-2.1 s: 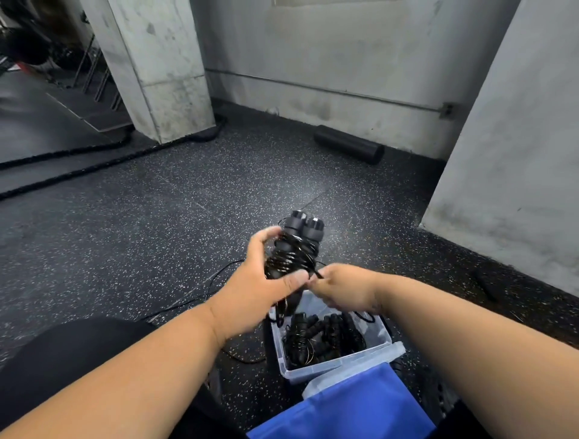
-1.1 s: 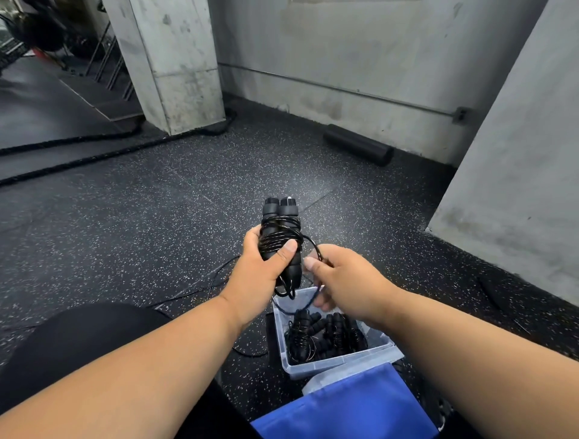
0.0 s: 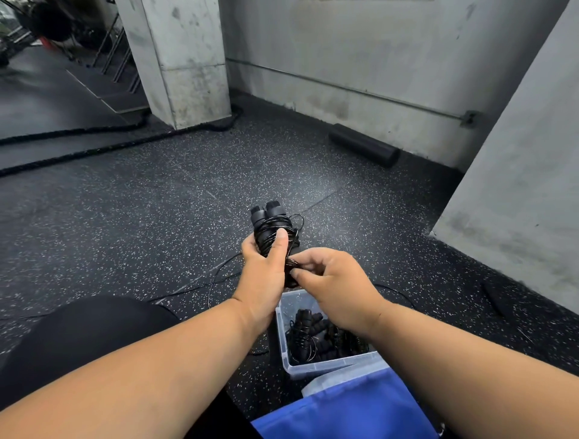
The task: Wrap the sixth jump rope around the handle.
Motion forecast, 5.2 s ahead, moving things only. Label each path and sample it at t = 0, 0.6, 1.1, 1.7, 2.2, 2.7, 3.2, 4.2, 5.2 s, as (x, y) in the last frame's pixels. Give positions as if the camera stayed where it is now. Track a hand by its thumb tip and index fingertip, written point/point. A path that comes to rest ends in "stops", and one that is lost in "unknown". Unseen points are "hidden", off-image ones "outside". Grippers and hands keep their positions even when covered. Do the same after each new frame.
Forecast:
black jump rope coiled around its handles: (274, 235) (277, 234) (275, 232) (287, 235) (293, 247) (280, 234) (285, 243) (286, 242) (280, 232)
left hand: (288, 228)/(271, 230) (291, 233)/(277, 232) (285, 233)/(266, 226) (297, 238)/(280, 224) (306, 268)/(313, 260) (299, 258)/(284, 224) (303, 265)/(296, 239) (305, 265)/(301, 246) (293, 246)/(308, 240)
right hand: (294, 270)/(288, 265) (302, 269)/(306, 272) (289, 281)/(291, 279) (293, 286)/(305, 289) (308, 275)/(311, 278) (307, 269)/(299, 279) (315, 255)/(314, 261) (304, 283)/(291, 272) (304, 273)/(304, 268)

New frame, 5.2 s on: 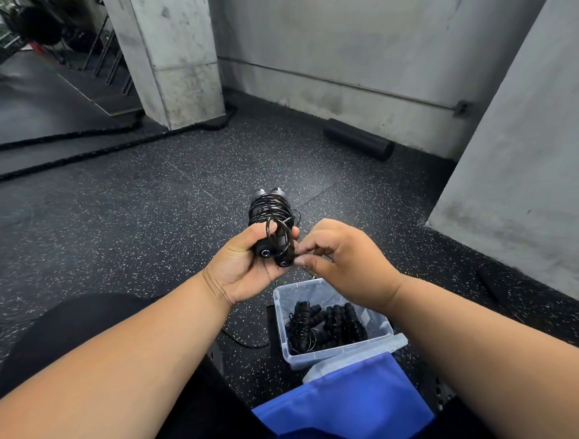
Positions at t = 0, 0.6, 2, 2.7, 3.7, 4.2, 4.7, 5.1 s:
black jump rope coiled around its handles: (272, 222) (279, 228) (289, 244) (297, 249) (298, 254) (304, 263) (300, 265) (298, 257)
left hand: (284, 233)/(300, 229) (296, 243)/(308, 242) (296, 274)/(314, 257) (320, 269)/(323, 250) (314, 273)/(315, 251) (317, 290)/(313, 273) (314, 284)/(304, 254) (313, 267)/(308, 246)
right hand: (297, 260)/(297, 256) (296, 255)/(292, 259) (304, 225)/(306, 254) (306, 234)/(318, 241) (316, 245)/(317, 249) (317, 232)/(311, 237) (311, 245)/(318, 254) (314, 232)/(320, 243)

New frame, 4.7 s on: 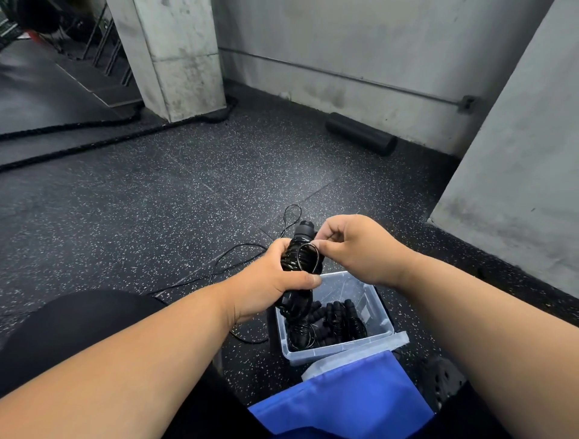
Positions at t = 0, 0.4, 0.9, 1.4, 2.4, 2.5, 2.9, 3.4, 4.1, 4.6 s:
black jump rope coiled around its handles: (301, 262) (300, 254) (293, 257) (289, 259) (293, 278) (293, 277) (294, 261) (295, 262) (289, 278) (293, 260)
left hand: (316, 282)/(305, 251) (315, 265)/(311, 243) (309, 272)/(304, 258) (312, 278)/(299, 262) (312, 302)/(294, 274) (313, 298)/(294, 272) (319, 280)/(299, 272) (321, 282)/(308, 273) (299, 244)/(302, 266) (291, 228)/(309, 252)
right hand: (314, 242)/(321, 251) (316, 228)/(323, 240) (308, 248)/(311, 253) (310, 255)/(307, 257) (309, 275)/(307, 267) (307, 271)/(304, 260) (305, 252)/(300, 251) (309, 253)/(306, 255) (308, 264)/(312, 261) (317, 240)/(314, 241)

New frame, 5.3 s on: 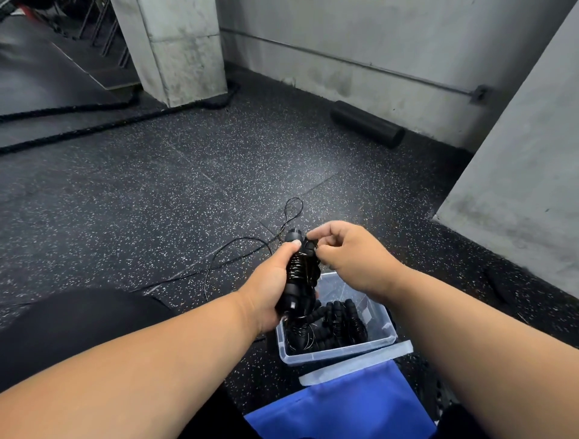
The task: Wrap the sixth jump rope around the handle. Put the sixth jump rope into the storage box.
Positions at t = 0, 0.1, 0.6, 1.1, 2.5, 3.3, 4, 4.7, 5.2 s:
black jump rope coiled around its handles: (300, 273) (302, 274) (304, 261) (319, 271) (312, 321) stops
left hand: (303, 244)/(318, 267) (305, 244)/(320, 266) (293, 226)/(317, 251) (300, 230)/(311, 248) (291, 221)/(304, 241) (290, 221)/(303, 240) (293, 226)/(305, 245) (289, 224)/(301, 244) (291, 219)/(302, 240)
right hand: (318, 250)/(309, 242) (322, 248)/(311, 240) (315, 231)/(320, 236) (316, 254)/(316, 260) (315, 321)/(318, 305) (337, 262)/(336, 267) (343, 284)/(344, 287) (316, 287)/(303, 284) (308, 261)/(309, 259)

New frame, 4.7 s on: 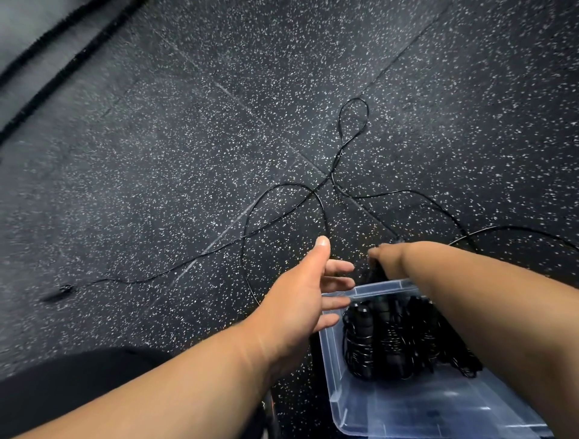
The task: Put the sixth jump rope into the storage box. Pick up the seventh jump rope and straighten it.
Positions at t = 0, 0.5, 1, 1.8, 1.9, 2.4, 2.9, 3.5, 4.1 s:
loose black jump rope: (285, 184) (286, 185) (282, 139) (296, 188) (262, 193) (413, 325) (351, 305) (345, 271) (333, 232)
left hand: (322, 239)/(354, 270) (320, 239)/(353, 273) (291, 280)/(223, 217) unknown
right hand: (394, 277)/(372, 265) (378, 240)/(379, 234) (303, 206)/(321, 178) outside outside unknown

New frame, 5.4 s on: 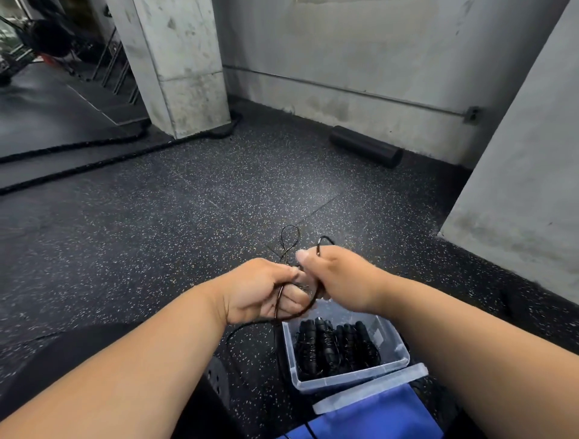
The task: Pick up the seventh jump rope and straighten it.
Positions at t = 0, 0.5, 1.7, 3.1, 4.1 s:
loose black jump rope: (303, 310) (307, 240) (316, 277) (339, 278) (273, 285)
left hand: (304, 275)/(315, 286) (289, 242)/(294, 247) (297, 253)/(305, 292) (304, 295)/(312, 290) (275, 241)/(287, 252)
right hand: (300, 255)/(313, 284) (271, 302)/(290, 331) (323, 228)/(315, 246) (371, 251)/(374, 245) (288, 256)/(277, 288)

